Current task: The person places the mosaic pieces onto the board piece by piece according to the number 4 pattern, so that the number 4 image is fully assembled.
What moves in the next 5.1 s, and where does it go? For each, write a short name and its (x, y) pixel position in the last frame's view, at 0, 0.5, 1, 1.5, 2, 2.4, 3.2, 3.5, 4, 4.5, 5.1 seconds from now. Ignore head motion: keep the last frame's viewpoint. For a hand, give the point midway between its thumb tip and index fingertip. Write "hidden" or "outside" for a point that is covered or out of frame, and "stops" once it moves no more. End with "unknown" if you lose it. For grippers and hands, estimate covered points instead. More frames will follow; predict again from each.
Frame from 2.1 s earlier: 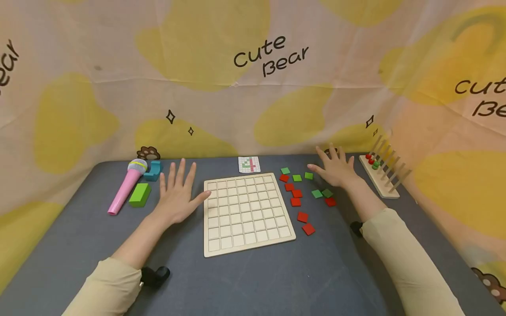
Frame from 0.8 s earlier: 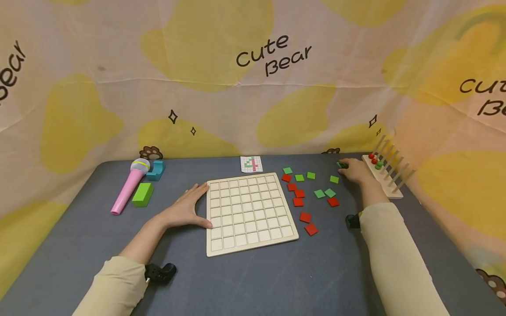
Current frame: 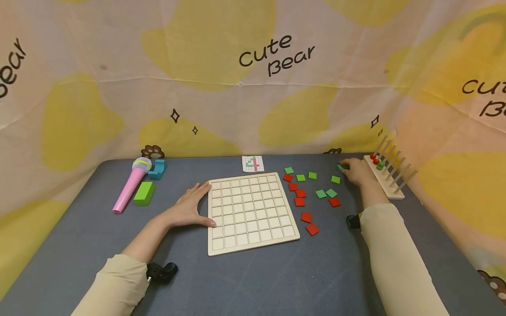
mint green square tile: (341, 167) (340, 165) (286, 155) (251, 165) (254, 178) stops
right hand: (338, 166) (337, 164) (284, 154) (249, 164) (250, 177) (249, 178) (250, 179) (263, 168) (286, 163) (290, 168) (286, 171)

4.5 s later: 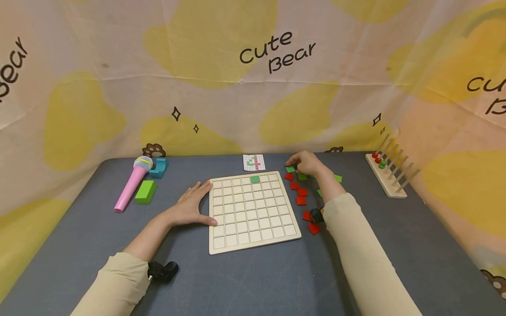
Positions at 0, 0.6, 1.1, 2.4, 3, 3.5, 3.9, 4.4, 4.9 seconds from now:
mint green square tile: (290, 169) (290, 169) (291, 169) (262, 164) (249, 174) (247, 184) (247, 186) stops
right hand: (291, 167) (287, 169) (288, 170) (258, 164) (244, 172) (243, 182) (243, 183) stops

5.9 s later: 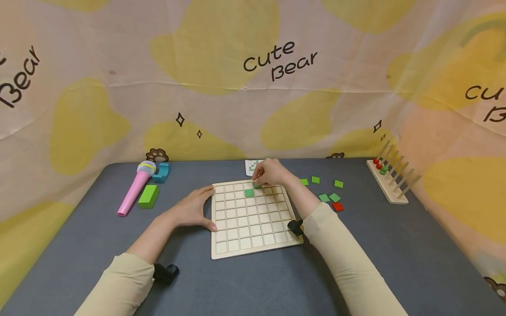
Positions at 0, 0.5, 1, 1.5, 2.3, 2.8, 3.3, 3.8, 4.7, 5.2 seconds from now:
lime green square tile: (315, 179) (315, 179) (315, 179) (315, 179) (315, 180) (315, 178) (304, 168) (274, 168) (242, 186) (240, 198)
right hand: (252, 183) (281, 174) (307, 172) (314, 177) (313, 180) (314, 179) (302, 168) (271, 168) (239, 184) (238, 196)

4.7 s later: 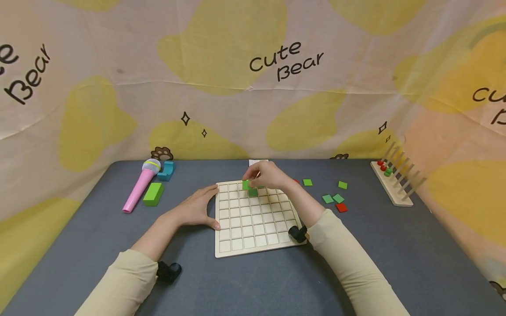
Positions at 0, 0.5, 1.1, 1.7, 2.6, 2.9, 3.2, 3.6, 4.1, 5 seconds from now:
lime green square tile: (247, 185) (244, 197) (244, 201) stops
right hand: (244, 184) (242, 195) (242, 200) (241, 200) (279, 176) (301, 172) (322, 172) (338, 178) stops

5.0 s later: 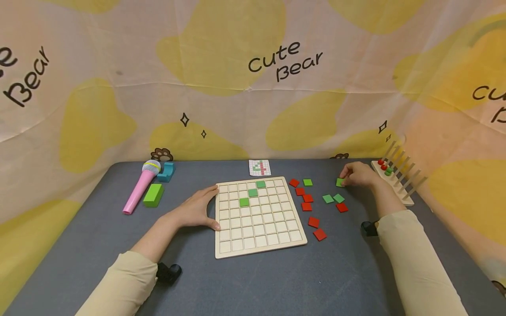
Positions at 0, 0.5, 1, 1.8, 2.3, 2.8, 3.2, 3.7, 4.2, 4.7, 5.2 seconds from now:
lime green square tile: (340, 182) (327, 176) (296, 177) (256, 188) (238, 197) (235, 207) (235, 211) stops
right hand: (339, 182) (326, 174) (294, 176) (253, 186) (236, 195) (233, 205) (233, 208) (232, 210) (232, 211) (241, 191) (279, 175)

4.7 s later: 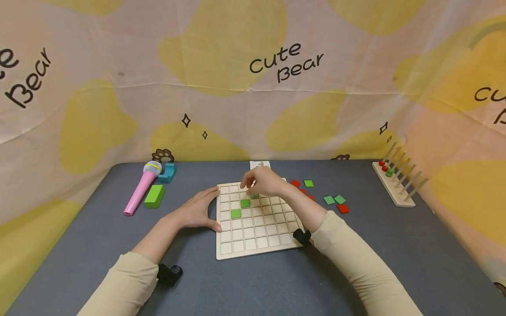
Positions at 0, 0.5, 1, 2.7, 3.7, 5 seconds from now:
mint green square tile: (329, 200) (329, 200) (329, 200) (328, 194) (277, 190) (234, 214)
right hand: (242, 192) (279, 176) (313, 179) (327, 195) (274, 190) (232, 212)

